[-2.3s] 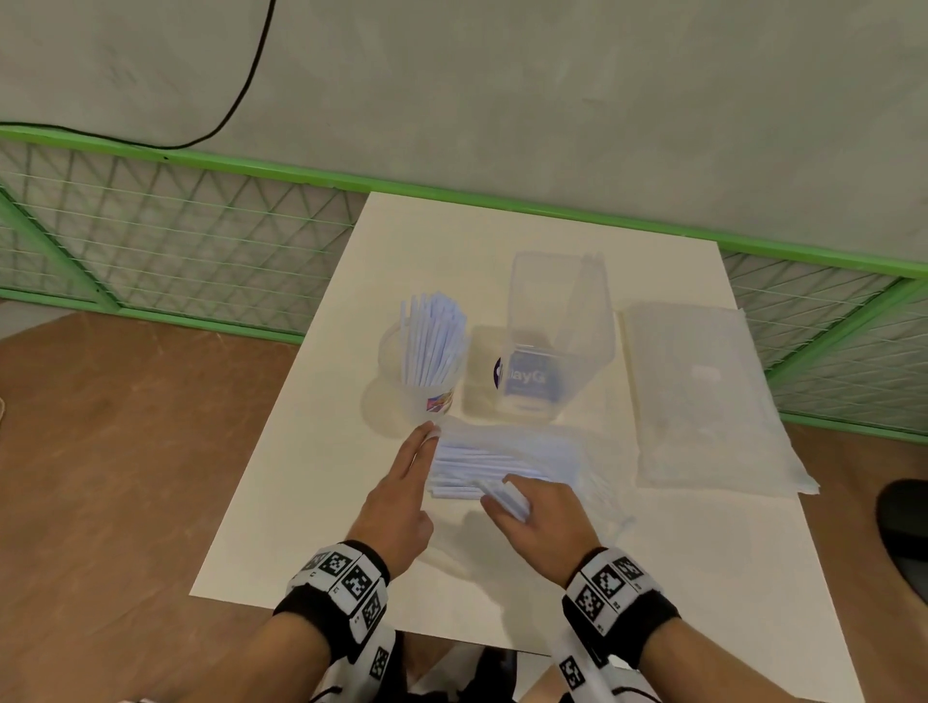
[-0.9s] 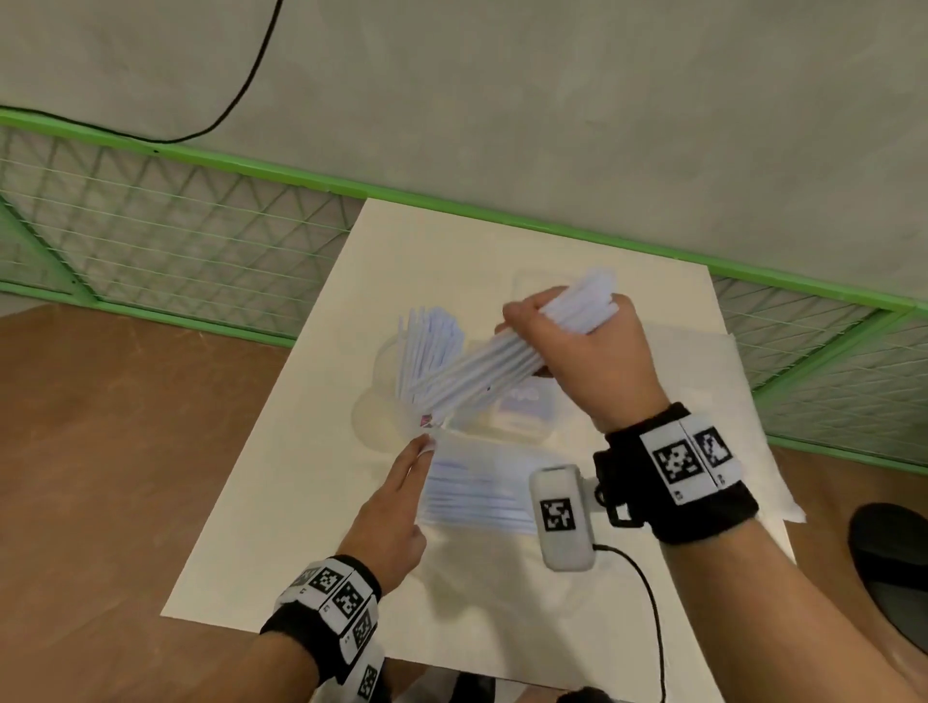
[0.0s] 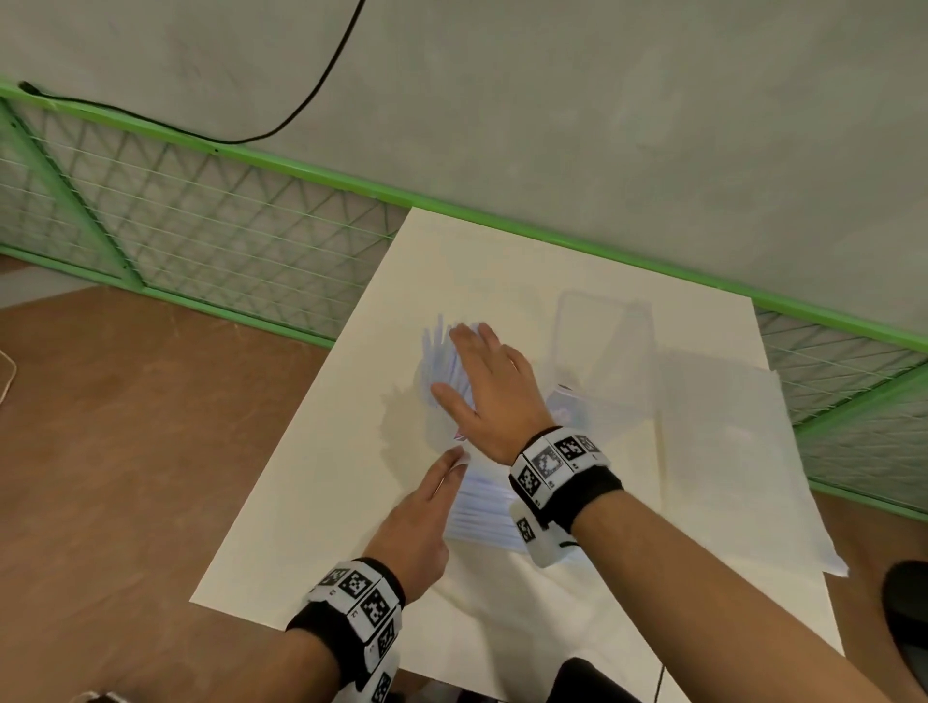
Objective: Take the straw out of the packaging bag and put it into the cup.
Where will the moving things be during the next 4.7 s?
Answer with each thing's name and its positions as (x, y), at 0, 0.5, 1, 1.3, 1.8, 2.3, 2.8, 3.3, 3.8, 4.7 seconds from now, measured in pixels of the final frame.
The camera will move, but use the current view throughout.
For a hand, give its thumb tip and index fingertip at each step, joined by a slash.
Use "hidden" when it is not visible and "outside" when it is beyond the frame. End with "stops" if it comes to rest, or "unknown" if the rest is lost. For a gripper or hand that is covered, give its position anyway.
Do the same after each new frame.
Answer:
bundle of wrapped straws: hidden hidden hidden hidden hidden (496, 551) (492, 551) (492, 554) (524, 547) (549, 541)
left hand: (432, 535)/(464, 453) (430, 534)/(464, 452) (442, 544)/(483, 458) (438, 552)/(484, 463) (429, 553)/(471, 461) (428, 552)/(469, 460) (429, 547)/(467, 456) stops
right hand: (438, 383)/(459, 331) (426, 338)/(426, 302) (530, 612)/(511, 550) (519, 602)/(512, 547) (523, 562)/(512, 539) (511, 567)/(511, 543) (519, 558)/(506, 533) (515, 560)/(509, 544) (510, 558)/(526, 569) (517, 532)/(525, 545)

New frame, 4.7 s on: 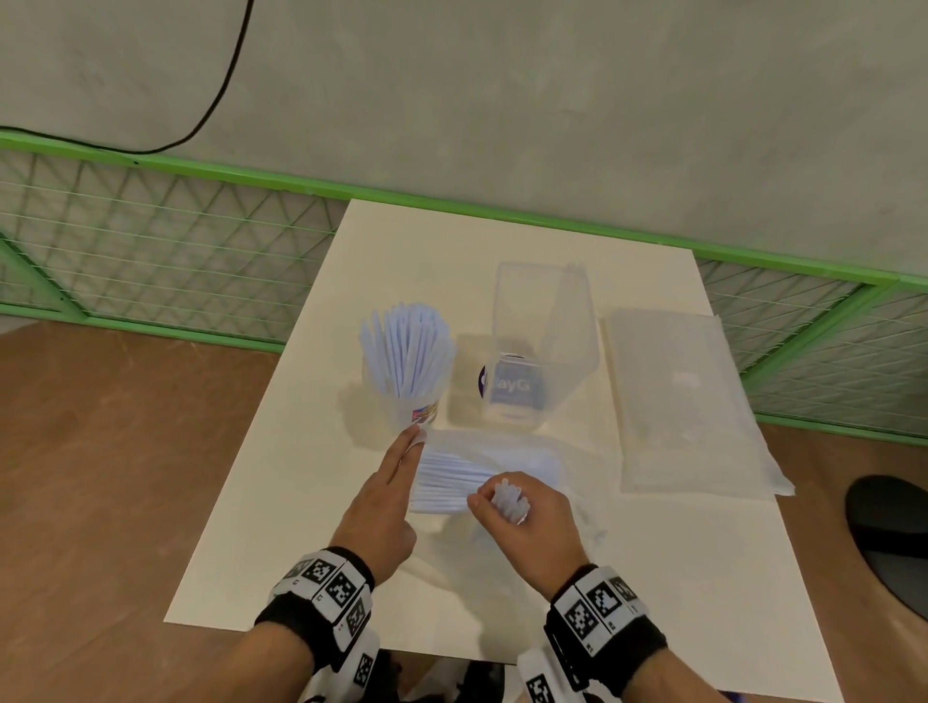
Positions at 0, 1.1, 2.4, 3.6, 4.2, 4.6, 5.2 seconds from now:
bundle of wrapped straws: (508, 503) (414, 335) hidden hidden hidden hidden hidden
right hand: (476, 500)/(485, 510) (385, 319)/(395, 291) (367, 346)/(360, 305) (479, 518)/(466, 484) (481, 510)/(471, 503) (482, 514)/(474, 504) (475, 527)/(477, 509)

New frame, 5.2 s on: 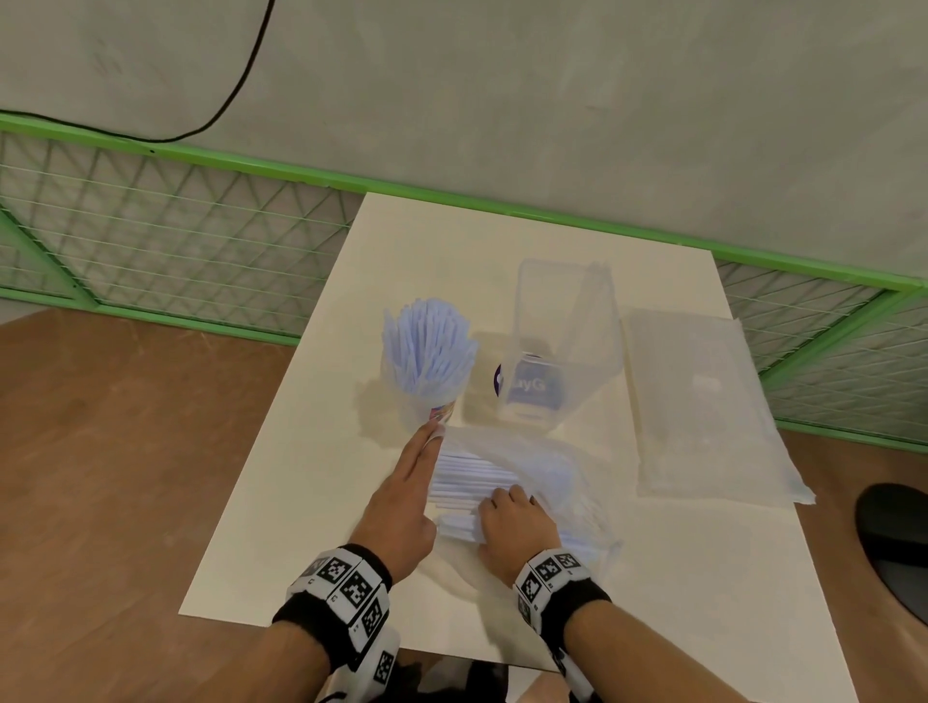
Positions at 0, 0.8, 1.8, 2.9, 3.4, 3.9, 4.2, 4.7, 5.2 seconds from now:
bundle of wrapped straws: (473, 528) (532, 506) (538, 511) (486, 349) (433, 329) hidden hidden hidden hidden
left hand: (418, 521)/(442, 430) (420, 516)/(446, 429) (419, 515)/(447, 426) (412, 512)/(431, 430) (402, 512)/(428, 422) (404, 510)/(431, 423) (403, 508)/(428, 422) (397, 505)/(428, 414) (398, 499)/(427, 410)
right hand: (490, 527)/(491, 509) (501, 516)/(501, 508) (538, 475)/(537, 489) (484, 314)/(479, 321) (406, 319)/(411, 300) (407, 369)/(416, 307) (405, 374)/(415, 313) (379, 356)/(394, 296) (398, 316)/(390, 304)

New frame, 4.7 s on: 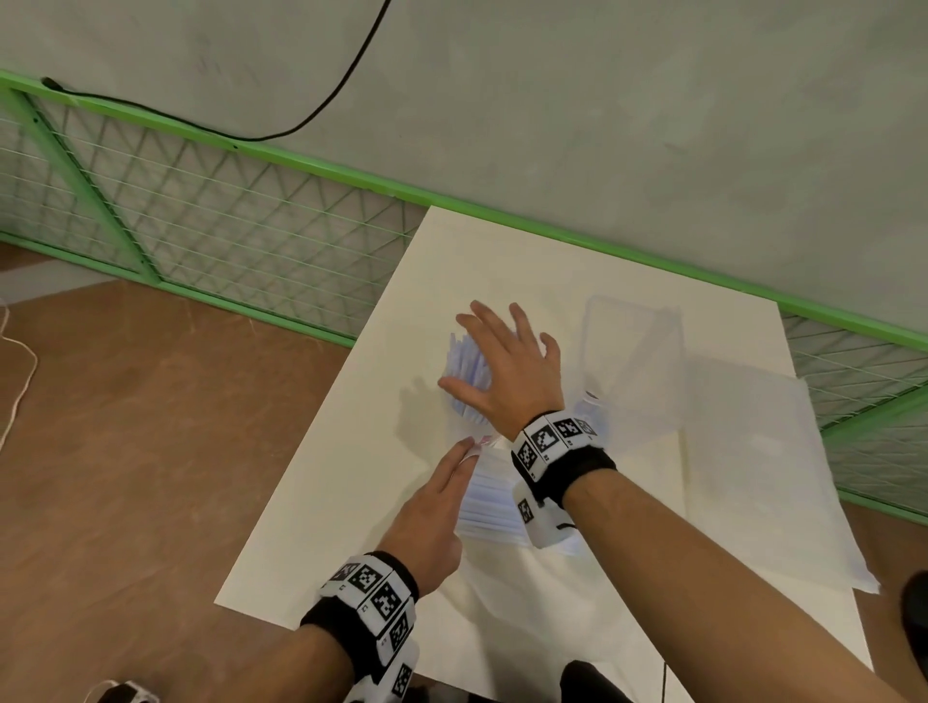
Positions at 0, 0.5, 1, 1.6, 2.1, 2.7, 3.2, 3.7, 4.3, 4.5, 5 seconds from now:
left hand: (439, 530)/(481, 443) (442, 525)/(481, 438) (441, 525)/(480, 440) (439, 522)/(481, 438) (440, 524)/(477, 441) (445, 546)/(487, 460) (447, 561)/(483, 469) (440, 559)/(477, 468) stops
right hand: (441, 378)/(461, 320) (463, 340)/(457, 327) (457, 365)/(458, 352) (464, 348)/(464, 350) (466, 351)/(462, 318) (535, 560)/(508, 514) (528, 567)/(515, 536) (523, 538)/(508, 499) (520, 538)/(506, 511) (520, 540)/(506, 515) (517, 557)/(508, 531)

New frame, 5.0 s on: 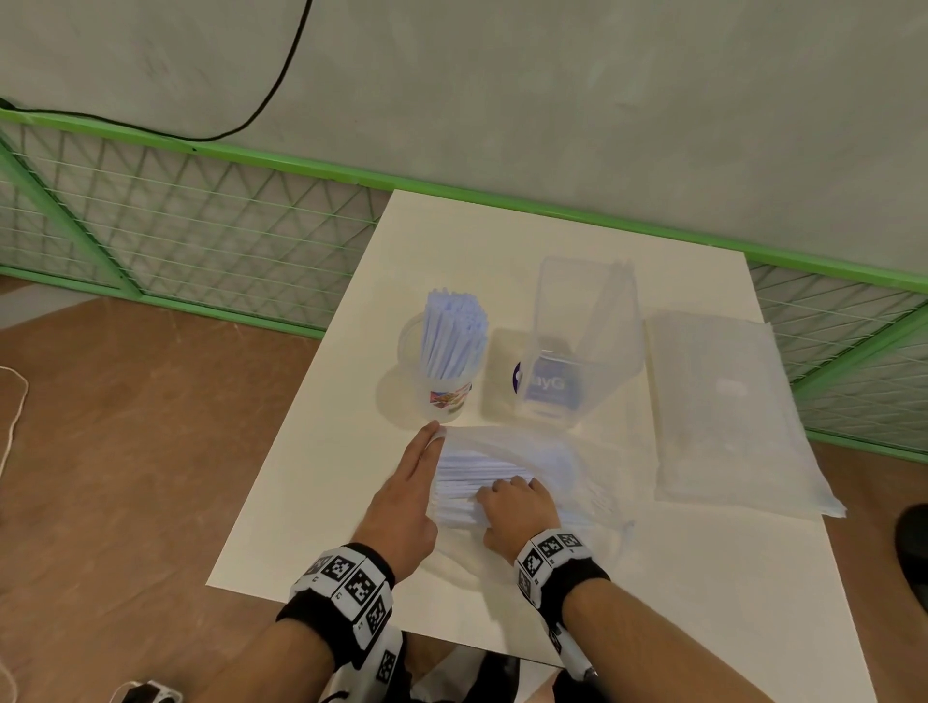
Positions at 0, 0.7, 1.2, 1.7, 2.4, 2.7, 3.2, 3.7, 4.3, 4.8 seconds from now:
bundle of wrapped straws: (473, 513) (497, 512) (529, 499) (520, 495) (513, 423) (484, 303) hidden hidden hidden hidden
left hand: (415, 521)/(442, 431) (416, 519)/(443, 431) (417, 516)/(442, 426) (417, 512)/(442, 423) (412, 510)/(437, 422) (414, 508)/(439, 421) (412, 504)/(438, 417) (414, 505)/(438, 420) (418, 505)/(450, 420) (425, 509)/(458, 422)
right hand: (496, 516)/(487, 493) (488, 519)/(502, 514) (488, 496)/(495, 502) (491, 493)/(506, 511) (505, 402)/(505, 404) (484, 270)/(483, 275) (440, 288)/(473, 239) (397, 336)/(407, 284) (484, 496)/(469, 489) (504, 499)/(491, 473)

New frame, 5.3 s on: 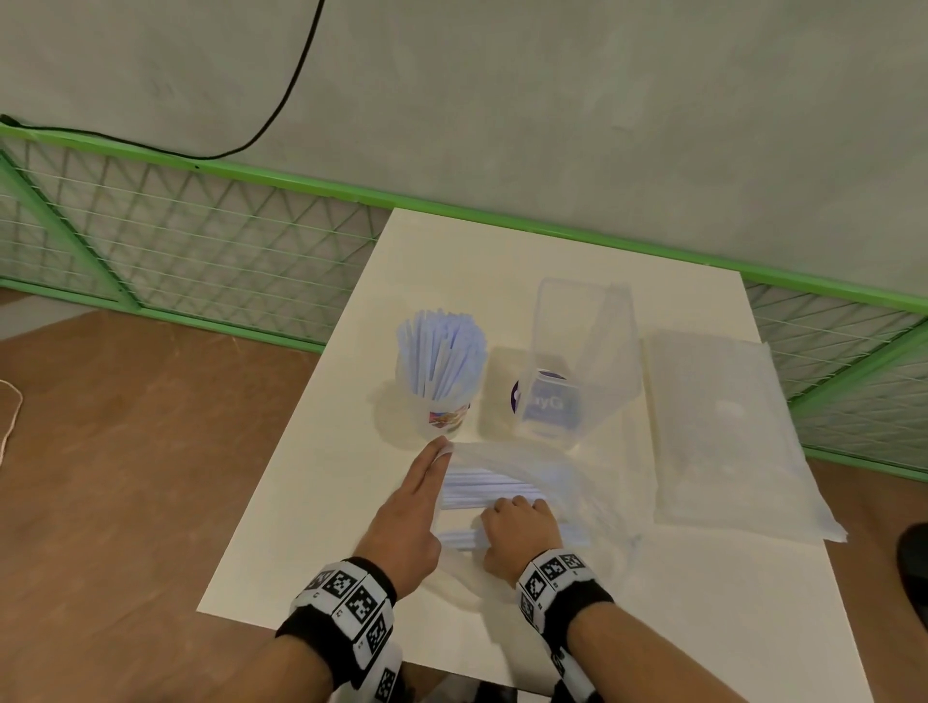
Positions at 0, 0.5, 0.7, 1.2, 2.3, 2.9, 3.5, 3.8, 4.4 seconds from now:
bundle of wrapped straws: (476, 538) (474, 534) (490, 521) (522, 515) (460, 311) hidden hidden hidden hidden
left hand: (417, 537)/(450, 447) (411, 539)/(446, 448) (409, 538)/(441, 446) (415, 537)/(443, 445) (410, 531)/(440, 442) stops
right hand: (498, 537)/(497, 521) (484, 541)/(486, 514) (488, 523)/(494, 517) (490, 504)/(502, 515) (438, 300)/(441, 309) (417, 383)/(426, 330) (403, 362)/(410, 320) (456, 444)/(430, 446) (482, 514)/(460, 470)

